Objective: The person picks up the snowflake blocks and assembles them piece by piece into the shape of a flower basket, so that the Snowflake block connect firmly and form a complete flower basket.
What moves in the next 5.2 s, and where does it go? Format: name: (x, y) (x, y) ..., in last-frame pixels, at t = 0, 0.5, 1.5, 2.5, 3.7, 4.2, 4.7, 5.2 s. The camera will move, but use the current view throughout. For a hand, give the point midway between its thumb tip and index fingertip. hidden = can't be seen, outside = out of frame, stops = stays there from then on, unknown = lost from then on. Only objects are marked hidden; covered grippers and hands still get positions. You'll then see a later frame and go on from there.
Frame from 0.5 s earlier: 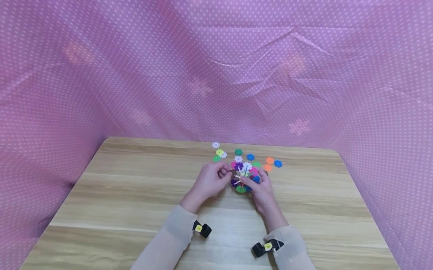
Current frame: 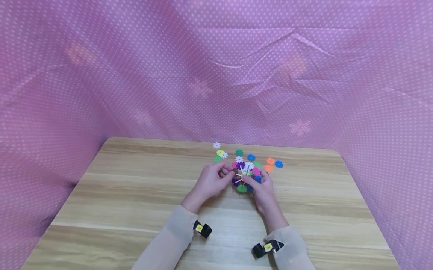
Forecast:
brown snowflake block: (236, 171) (240, 168) (240, 167) (243, 165) (240, 166) (246, 166) stops
blue snowflake block: (226, 166) (226, 166) (221, 170) (237, 173) (237, 172) (237, 167) (240, 165) (240, 166)
left hand: (230, 173) (218, 163) (219, 170) (232, 172) (231, 170) (228, 162) (213, 156) (215, 161)

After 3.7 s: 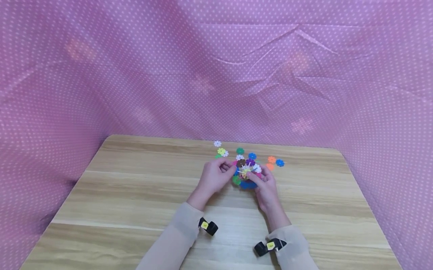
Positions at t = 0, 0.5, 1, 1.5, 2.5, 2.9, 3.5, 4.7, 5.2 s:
brown snowflake block: (242, 164) (247, 164) stops
light green snowflake block: (219, 156) (219, 156) (219, 156) (218, 158) (233, 170) stops
left hand: (232, 167) (229, 160) (215, 154) (216, 159) (226, 168) (228, 170) (231, 173) (227, 164) (214, 151)

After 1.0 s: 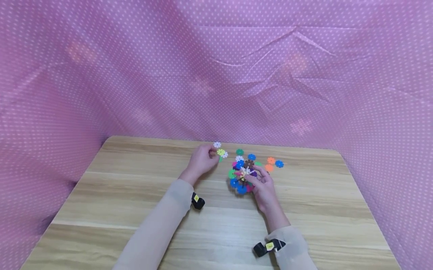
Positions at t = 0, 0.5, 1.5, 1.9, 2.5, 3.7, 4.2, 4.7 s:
light green snowflake block: (220, 158) (218, 159) (232, 170) (234, 173) (235, 174) (232, 173) stops
left hand: (214, 155) (216, 160) (226, 169) (227, 171) (230, 174) (226, 165) (214, 152) (219, 153)

